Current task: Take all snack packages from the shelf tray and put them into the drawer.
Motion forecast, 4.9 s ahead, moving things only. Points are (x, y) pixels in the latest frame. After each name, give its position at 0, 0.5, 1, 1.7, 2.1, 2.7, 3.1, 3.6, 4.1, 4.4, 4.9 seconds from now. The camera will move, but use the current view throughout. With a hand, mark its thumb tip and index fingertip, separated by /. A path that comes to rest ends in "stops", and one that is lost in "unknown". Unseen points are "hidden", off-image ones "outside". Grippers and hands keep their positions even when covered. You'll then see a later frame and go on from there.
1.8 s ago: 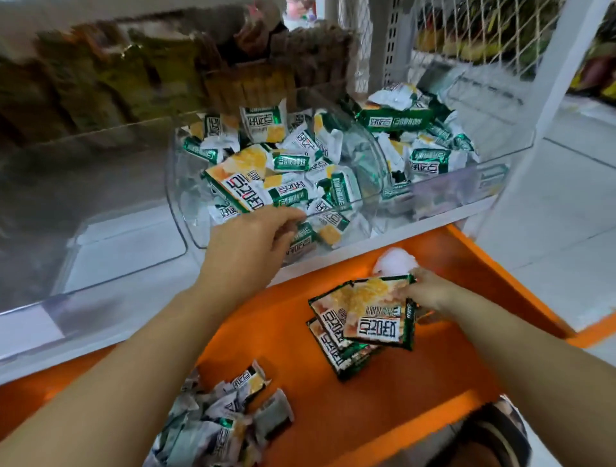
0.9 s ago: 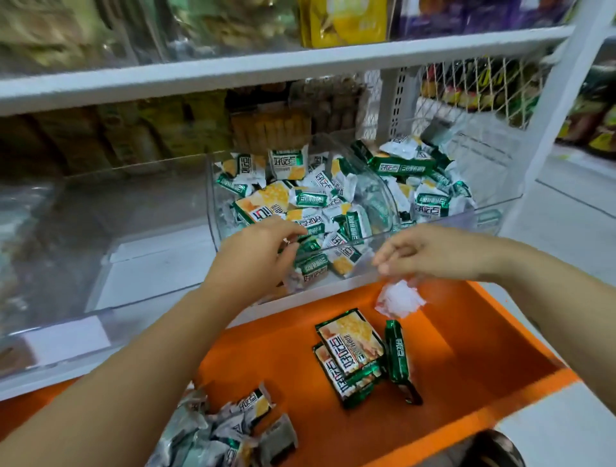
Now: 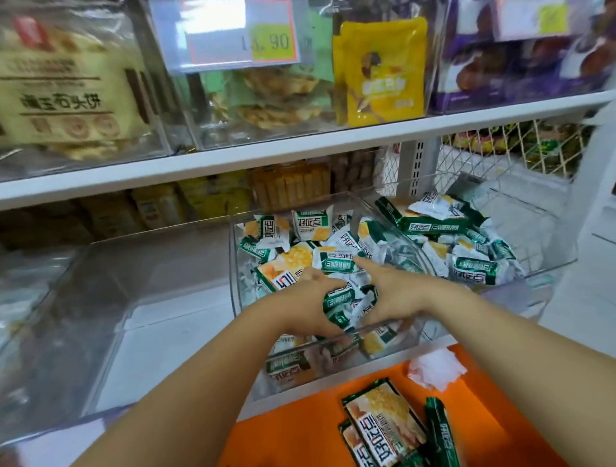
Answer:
bunch of small green-white snack packets: (345, 292) (343, 292) (343, 293) (339, 278) (339, 279) (344, 273) (330, 249) outside outside outside outside
left hand: (343, 333)/(346, 276) (335, 332)/(348, 272) (339, 335)/(349, 272) (335, 306)/(334, 265) (336, 303)/(333, 264) (345, 300)/(343, 244) (333, 293)/(324, 212) outside outside outside (226, 398)/(245, 360)
right hand: (361, 328)/(350, 252) (363, 336)/(343, 250) (363, 333)/(343, 259) (358, 308)/(354, 244) (351, 307)/(329, 237) (353, 306)/(333, 245) (332, 296)/(319, 205) outside outside outside (280, 399)/(264, 368)

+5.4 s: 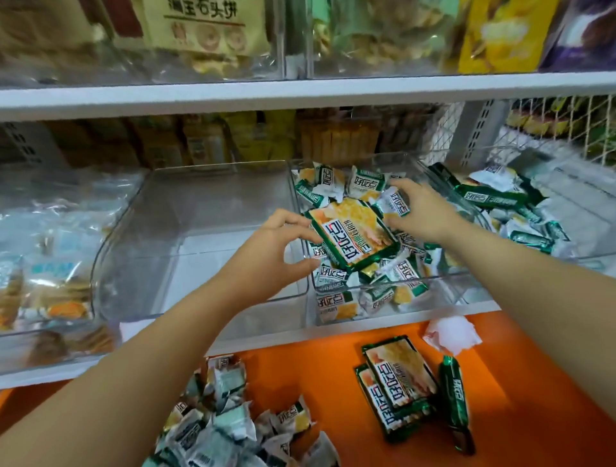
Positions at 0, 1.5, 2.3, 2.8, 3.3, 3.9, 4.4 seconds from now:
bunch of small green-white snack packets: (396, 202) (324, 410) (187, 438) (217, 429) (217, 429) (217, 429) hidden
small green-white snack packet: hidden hidden hidden (374, 312) (380, 292) (389, 247) (238, 427)
left hand: (321, 261)/(323, 240) (227, 335)/(238, 302) (130, 369)/(145, 319) (263, 309)/(274, 290) (279, 300)/(290, 281) (273, 312)/(284, 294) (173, 370)/(190, 336)
right hand: (382, 221)/(390, 182) (315, 463)/(288, 382) (186, 458)/(179, 405) (368, 287)/(357, 277) (376, 297)/(366, 278) (400, 256)/(385, 234) (237, 447)/(237, 416)

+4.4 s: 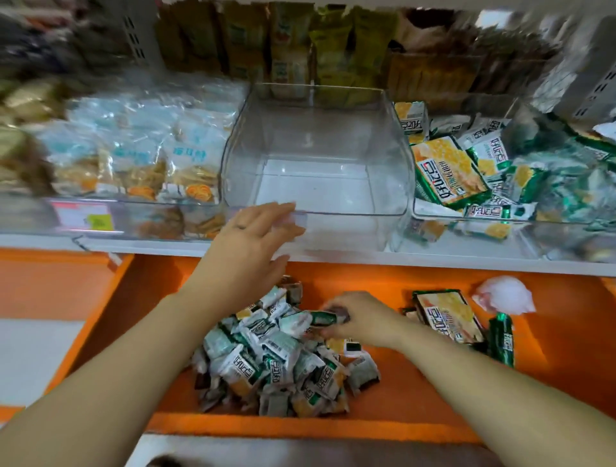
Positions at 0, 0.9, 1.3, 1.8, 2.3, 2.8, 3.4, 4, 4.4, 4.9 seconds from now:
small green-white snack packet: hidden (457, 214) (446, 218) (445, 198) outside outside outside outside outside (455, 298)
bunch of small green-white snack packets: hidden (506, 197) (506, 197) (506, 197) (520, 186) (490, 203) (497, 209) (497, 212) (547, 172) (379, 286)
left hand: (279, 258)/(294, 232) (476, 189)/(491, 176) (460, 215)/(462, 215) (454, 183)/(440, 179) (584, 172)/(604, 146) (508, 222)/(532, 196) (511, 241)/(535, 203) (497, 247)/(527, 212) (529, 200)/(570, 152) (387, 340)/(407, 268)
right hand: (317, 332)/(314, 312) (588, 203)/(598, 186) (590, 225)/(590, 200) (605, 214)/(605, 193) outside outside outside outside outside (453, 311)/(454, 284)

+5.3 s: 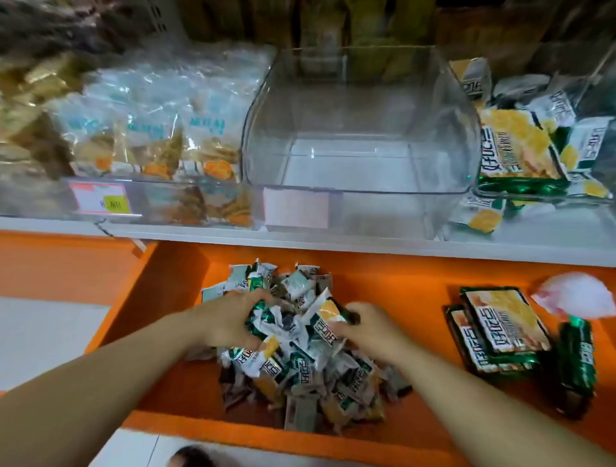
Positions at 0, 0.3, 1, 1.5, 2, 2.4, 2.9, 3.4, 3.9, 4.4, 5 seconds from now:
large green cracker pack: (517, 149) (517, 149) (517, 149) (506, 149) outside outside (553, 344) (517, 400) stops
small green-white snack packet: (325, 319) (305, 308) hidden hidden hidden hidden hidden hidden hidden hidden hidden
bunch of small green-white snack packets: (263, 323) (262, 324) (334, 352) hidden hidden hidden hidden hidden hidden hidden hidden
left hand: (267, 346)/(279, 298) (265, 327)/(275, 290) (483, 197)/(500, 173) (474, 175)/(490, 139) (468, 176)/(490, 145) (461, 205)/(472, 192) (460, 224)/(459, 209) (443, 227)/(464, 182) (444, 182)/(463, 156) (444, 190)/(463, 166) (444, 190)/(461, 169)
right hand: (326, 322)/(333, 307) (308, 309)/(309, 289) (532, 234)/(515, 211) (526, 158)/(539, 160) outside outside (610, 335)/(595, 313) (583, 173)/(568, 159) (459, 187)/(440, 147) (488, 223)/(451, 167) (481, 204)/(455, 188)

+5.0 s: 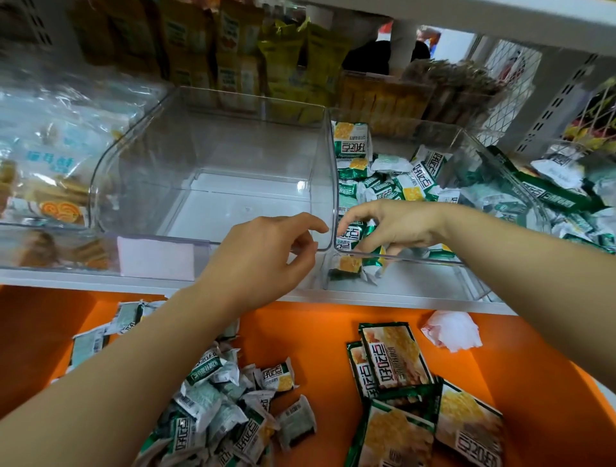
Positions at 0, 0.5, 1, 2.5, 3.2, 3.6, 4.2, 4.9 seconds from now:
small green-white snack packet: (347, 266) (347, 266) (360, 267) (217, 420) (217, 420) (217, 420) (217, 420) hidden
bunch of small green-white snack packets: (437, 223) (437, 223) (437, 223) (437, 223) (419, 224) (418, 228) (440, 216) (256, 389)
left hand: (311, 246)/(328, 226) (310, 245)/(328, 225) (310, 243)/(328, 225) (253, 278)/(272, 255) (325, 241)/(344, 187) (326, 239)/(344, 188) (323, 242)/(345, 193) (204, 293)/(227, 245)
right hand: (357, 256)/(335, 239) (355, 241)/(354, 238) (344, 270)/(366, 257) (270, 368)/(254, 338) (414, 257)/(399, 198) (413, 266)/(390, 215) (421, 232)/(421, 197) (231, 445)/(221, 380)

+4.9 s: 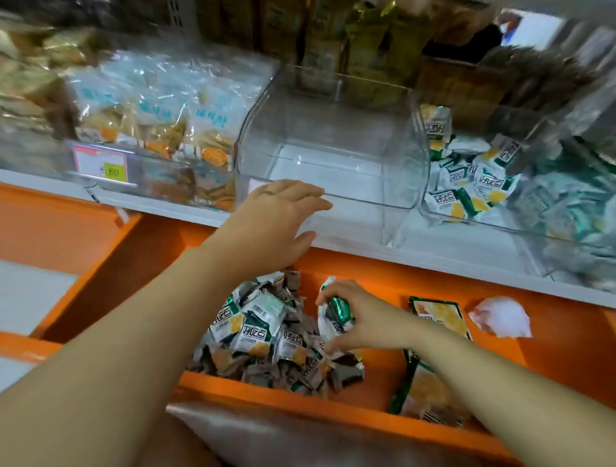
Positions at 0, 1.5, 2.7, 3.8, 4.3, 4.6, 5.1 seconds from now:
bunch of small green-white snack packets: (435, 126) (454, 140) (497, 181) (499, 111) (490, 112) (490, 112) (494, 104)
bunch of small green-white snack packets: (470, 185) (470, 185) (470, 185) (467, 189) (462, 202) (447, 205) (525, 171)
left hand: (316, 228)/(333, 194) (467, 149)/(455, 146) (499, 200)/(509, 183) (492, 148)/(523, 109) (492, 148)/(511, 109) (489, 148)/(509, 109) (497, 156)/(518, 105)
right hand: (319, 349)/(311, 303) (592, 182)/(587, 170) (596, 180)/(589, 165) (472, 201)/(484, 154) (470, 220)/(460, 164) (446, 221)/(439, 171) (506, 190)/(539, 138)

